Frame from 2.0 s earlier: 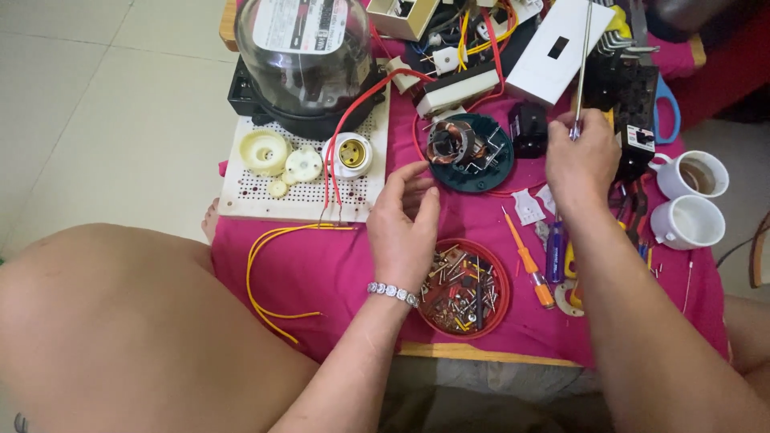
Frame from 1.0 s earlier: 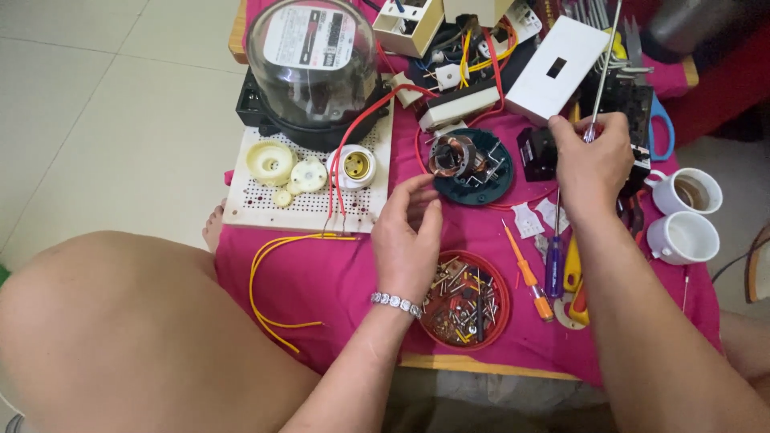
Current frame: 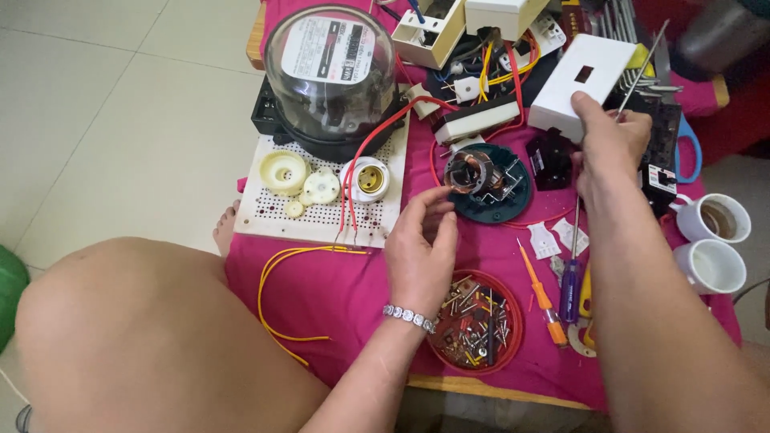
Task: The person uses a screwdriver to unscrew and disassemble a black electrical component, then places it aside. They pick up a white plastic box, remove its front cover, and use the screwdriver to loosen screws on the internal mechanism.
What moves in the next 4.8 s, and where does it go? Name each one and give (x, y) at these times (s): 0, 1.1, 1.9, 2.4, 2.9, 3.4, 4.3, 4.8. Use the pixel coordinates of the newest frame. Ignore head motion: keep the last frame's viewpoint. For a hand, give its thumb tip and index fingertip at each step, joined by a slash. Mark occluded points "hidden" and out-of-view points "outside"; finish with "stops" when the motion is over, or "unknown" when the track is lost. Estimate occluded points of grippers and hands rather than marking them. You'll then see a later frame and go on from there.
white plastic switch box: (581, 84) (411, 261) (406, 261) (419, 257) (459, 262) (406, 236) (434, 232) (461, 246)
white rectangular cover frame: (584, 76) (411, 257) (406, 257) (420, 249) (478, 258) (471, 235) (457, 193) hidden
long red-handled screwdriver: (621, 111) (610, 306) (580, 326) stops
small orange tester screwdriver: (541, 295) (541, 295) (531, 261) (508, 268) (519, 302) (505, 254) (484, 273) (487, 279)
left hand: (450, 221)/(448, 193) (398, 231)/(385, 221) (368, 228)/(380, 221) (382, 220)/(380, 212) (430, 239)/(401, 202) (448, 248)/(381, 209) (474, 272)/(395, 195) (487, 284)/(417, 203)
right hand: (585, 95)/(611, 114) (571, 259)/(582, 244) (532, 289)/(543, 284) (515, 307)/(498, 277) (503, 290)/(495, 267) (512, 291)/(505, 253) (486, 313)/(481, 264) (493, 310)/(493, 269)

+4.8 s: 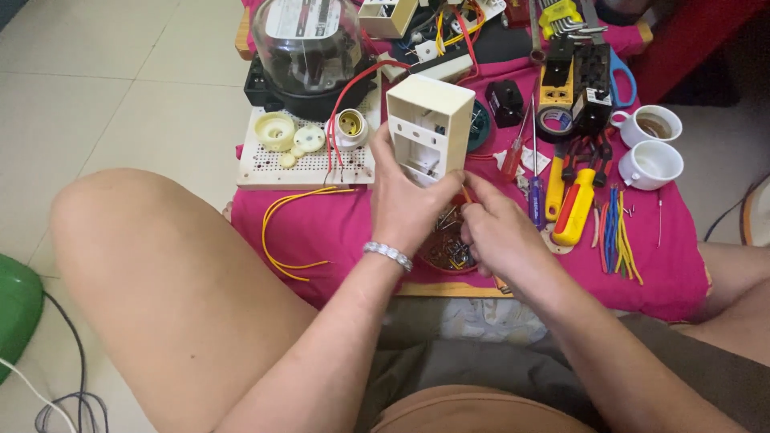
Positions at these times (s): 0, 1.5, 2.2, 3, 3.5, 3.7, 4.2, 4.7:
white plastic switch box: (430, 126) (435, 142) (437, 145) (449, 141) (417, 135) (430, 142) (434, 143) (408, 134)
white rectangular cover frame: hidden (473, 144) (477, 153) (471, 103) (450, 122) (458, 127) (459, 128) (439, 125)
small orange tester screwdriver: (467, 196) (492, 198) (487, 148) (503, 187) (508, 175) (509, 203) (511, 203) (474, 180)
left hand: (460, 173)/(393, 117) (465, 181)/(413, 114) (471, 183)/(407, 124) (463, 193)/(406, 122) (463, 161)/(390, 125) (464, 160)/(399, 134) (464, 165)/(404, 127) (447, 148)/(370, 126)
right hand: (471, 205)/(469, 179) (509, 208)/(489, 184) (488, 163)/(479, 130) (498, 164)/(492, 130) (481, 178)/(483, 152) (473, 184)/(478, 166) (475, 184)/(478, 173) (475, 185)/(465, 171)

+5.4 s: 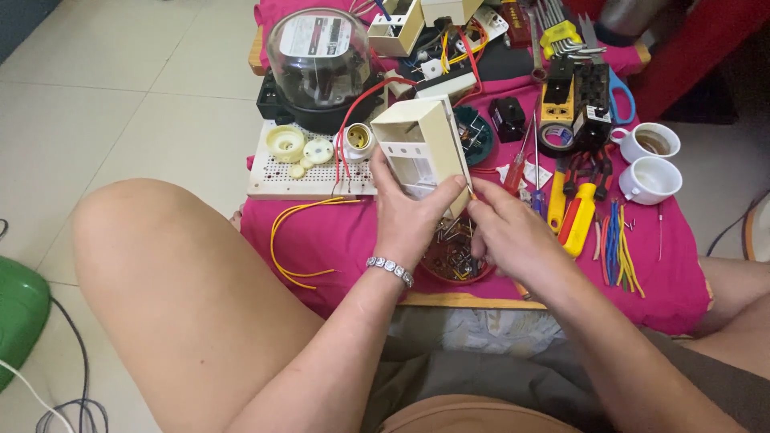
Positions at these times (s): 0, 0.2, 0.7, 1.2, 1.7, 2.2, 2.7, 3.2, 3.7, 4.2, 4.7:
white plastic switch box: (419, 153) (422, 154) (403, 146) (429, 153) (429, 153) (416, 147) (416, 147) (416, 149) (413, 150) (412, 149) (409, 144)
white rectangular cover frame: (457, 144) (460, 143) (429, 132) (453, 139) (494, 152) (491, 152) (488, 157) (486, 158) (493, 157) (542, 99) (509, 66)
small orange tester screwdriver: (493, 235) (499, 232) (509, 198) (523, 215) (563, 213) (555, 220) (551, 219) (551, 221) (556, 221) (571, 169) (548, 131)
left hand: (466, 178)/(382, 139) (469, 173)/(388, 135) (435, 159)/(372, 152) (452, 162)/(401, 150) (450, 161)/(409, 150) (405, 143)/(402, 144) (396, 140)/(410, 149) (396, 143)/(409, 153) (394, 142)/(404, 153) (394, 155)/(404, 153) (392, 151)/(411, 150)
right hand: (473, 207)/(470, 187) (475, 204)/(470, 191) (488, 202)/(480, 174) (485, 198)/(487, 180) (544, 172)/(538, 177) (538, 179)/(534, 184) (533, 180)/(531, 184) (533, 181)/(530, 186) (539, 180)/(538, 185) (577, 125)/(564, 126) (551, 98)/(545, 96)

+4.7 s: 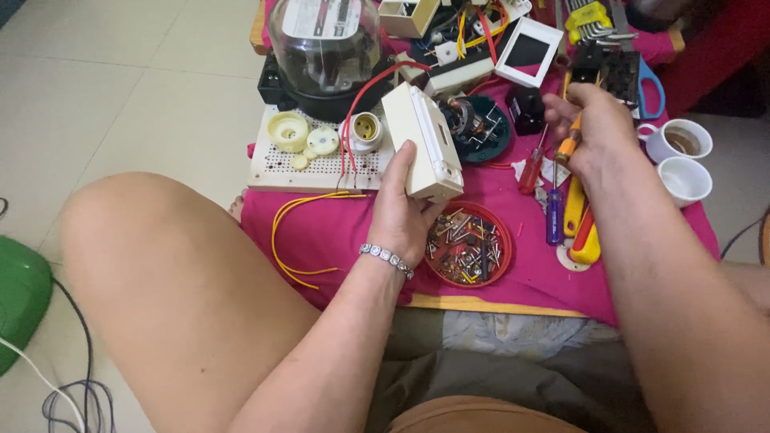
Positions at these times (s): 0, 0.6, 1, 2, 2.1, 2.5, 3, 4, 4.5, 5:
white plastic switch box: (422, 141) (418, 135) (413, 142) (428, 156) (418, 157) (402, 170) (394, 167) (428, 170) (431, 168) (434, 172)
long red-handled screwdriver: (537, 154) (537, 154) (537, 154) (567, 217) (562, 228) (543, 258) (537, 286) (544, 284) (553, 304) (542, 296)
small orange tester screwdriver: (573, 130) (562, 190) (515, 228) stops
left hand: (404, 150)/(423, 146) (399, 133)/(414, 139) (419, 143)/(402, 135) (443, 168)/(389, 122) (446, 175)/(396, 127) (439, 158)/(396, 147) (425, 151)/(365, 133) (449, 179)/(420, 147) (442, 182)/(428, 148) (443, 186)/(429, 154)
right hand: (577, 93)/(571, 90) (556, 188)/(565, 159) (519, 189)/(522, 189) (556, 236)/(548, 217) (557, 259)/(537, 225) (547, 279)/(531, 277) (537, 297)/(521, 291) (554, 281)/(525, 266) (564, 286)/(513, 268) (541, 291)/(501, 264)

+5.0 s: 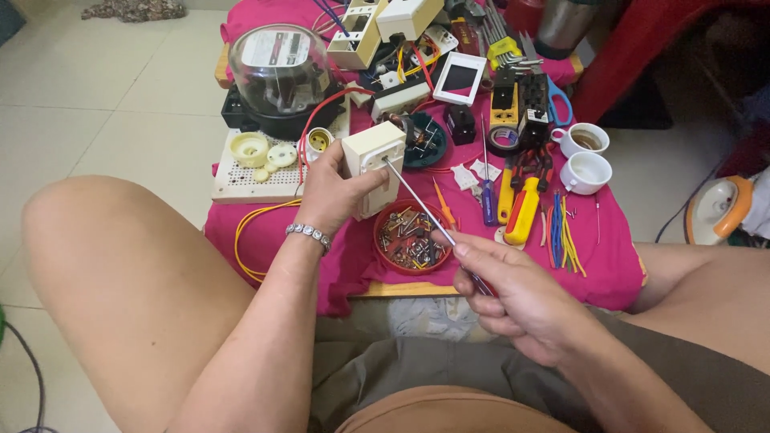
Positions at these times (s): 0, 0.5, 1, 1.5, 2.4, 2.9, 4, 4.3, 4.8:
long red-handled screwdriver: (448, 236) (450, 238) (462, 233) (457, 242) (465, 223) (467, 233) (470, 239) (470, 232) (469, 231)
right hand: (462, 250)/(433, 237) (460, 251)/(435, 236) (468, 258)/(464, 219) (483, 257)/(452, 235) (489, 264)/(478, 216) (479, 267)/(480, 233) (496, 243)/(469, 277) (479, 264)/(491, 258) (484, 257)/(490, 260)

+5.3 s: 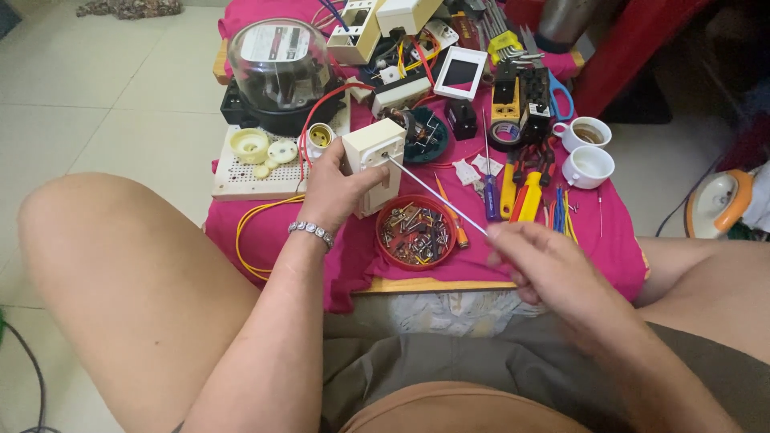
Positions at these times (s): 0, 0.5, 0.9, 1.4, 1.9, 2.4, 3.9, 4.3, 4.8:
white plastic switch box: (373, 165) (373, 166) (374, 164) (374, 166) (378, 166) (387, 157) (394, 158) stops
long red-handled screwdriver: (472, 224) (467, 228) (469, 227) (468, 232) (466, 238) (471, 249) (469, 258) (472, 254) (476, 256)
left hand: (390, 174)/(369, 150) (390, 176)/(368, 151) (391, 176)/(369, 150) (391, 178)/(369, 151) (391, 180)/(373, 154) (398, 183)/(382, 150) (401, 186)/(386, 154) stops
right hand: (499, 232)/(492, 239) (493, 234)/(476, 234) (507, 238)/(486, 253) (481, 255)/(478, 236) (471, 266)/(469, 243) (473, 259)/(464, 256) (450, 243)/(446, 242) (451, 228)/(444, 231) (446, 225)/(441, 225)

